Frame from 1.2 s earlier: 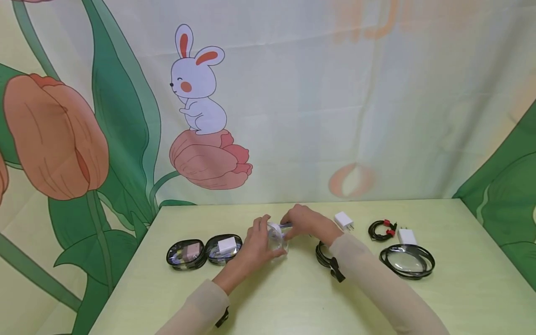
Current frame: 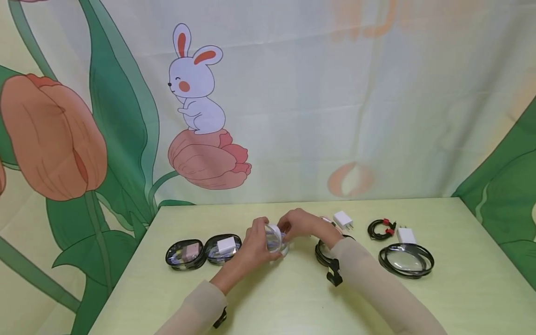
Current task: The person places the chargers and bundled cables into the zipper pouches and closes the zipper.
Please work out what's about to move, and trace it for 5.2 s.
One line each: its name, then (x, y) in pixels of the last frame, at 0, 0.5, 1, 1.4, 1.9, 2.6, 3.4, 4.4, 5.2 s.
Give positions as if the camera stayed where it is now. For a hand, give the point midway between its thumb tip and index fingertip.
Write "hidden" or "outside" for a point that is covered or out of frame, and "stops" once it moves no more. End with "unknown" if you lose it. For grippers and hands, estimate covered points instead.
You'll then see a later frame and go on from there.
white charger plug: hidden hidden hidden (300, 224) (292, 223) (292, 223) (289, 224) (276, 229) (273, 234)
right hand: (274, 229) (274, 234) (276, 227) (289, 219) (283, 216) (285, 221) (283, 221) (272, 226) (272, 228)

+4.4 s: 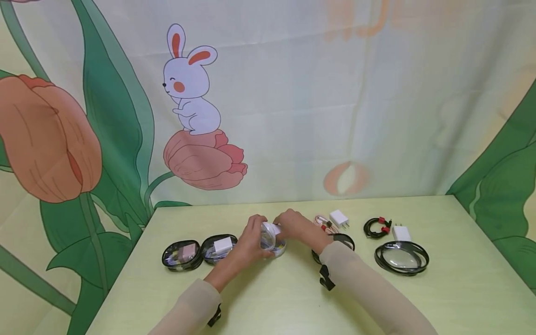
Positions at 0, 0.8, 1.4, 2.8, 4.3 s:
white charger plug: (273, 229) (270, 234) (269, 239) (271, 235) (273, 242)
left hand: (265, 229) (265, 230) (262, 230) (256, 240) (259, 244)

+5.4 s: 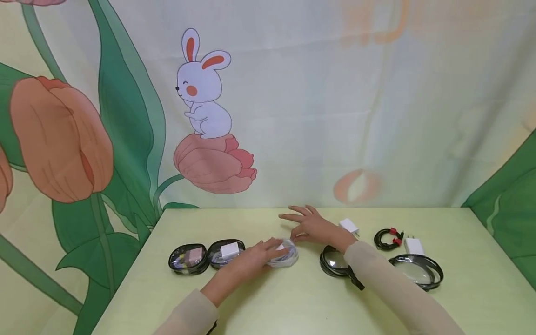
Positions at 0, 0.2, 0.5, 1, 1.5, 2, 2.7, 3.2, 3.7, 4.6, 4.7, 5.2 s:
white-rimmed clear zipper pouch: (282, 253) (283, 253) (284, 248) (284, 243) (284, 241) (283, 248) stops
left hand: (273, 248) (274, 248) (277, 242) (276, 236) (277, 236) (275, 243) (274, 243) (275, 241) (276, 239) stops

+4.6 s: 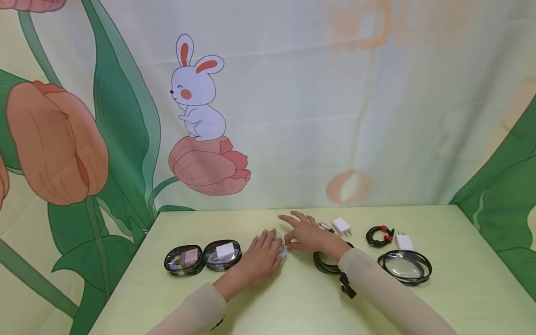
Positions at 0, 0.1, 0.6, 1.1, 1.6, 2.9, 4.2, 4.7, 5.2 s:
white-rimmed clear zipper pouch: (277, 248) (278, 248) (279, 248) (277, 248) (274, 252) (271, 252) (264, 250) stops
left hand: (274, 239) (274, 238) (274, 237) (271, 238) (266, 242) (269, 241) (262, 241) (262, 241) (277, 243)
right hand: (281, 239) (281, 240) (283, 243) (283, 245) (281, 237) (282, 249) (271, 251) (272, 251) (301, 234)

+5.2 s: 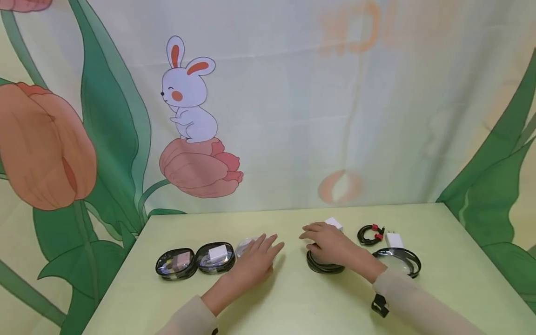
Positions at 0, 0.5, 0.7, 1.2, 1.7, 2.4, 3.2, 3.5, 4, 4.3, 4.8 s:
black-rimmed clear zipper pouch: (326, 260) (328, 256) (329, 256) (320, 261) (318, 263) (313, 260) (310, 257) (306, 254) (307, 252) stops
left hand: (270, 244) (305, 249) (307, 250) (304, 261) (314, 251) (310, 248) (305, 246) (300, 244) stops
right hand: (294, 234) (318, 223) (319, 220) (318, 222) (319, 227) (312, 226) (308, 230) stops

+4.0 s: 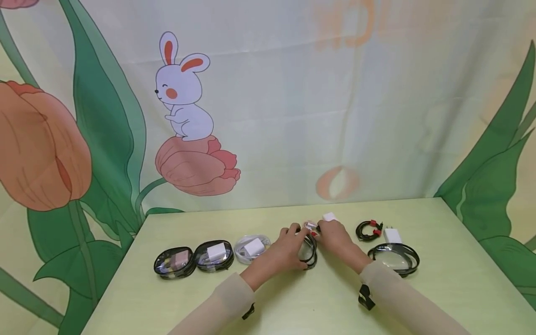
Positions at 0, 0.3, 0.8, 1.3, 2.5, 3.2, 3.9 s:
coiled pink cable with red ends: (311, 228) (312, 229) (314, 229) (318, 228) (316, 233) (310, 244) (306, 245)
right hand: (307, 228) (306, 228) (308, 228) (311, 222) (309, 230) (304, 240) (295, 232)

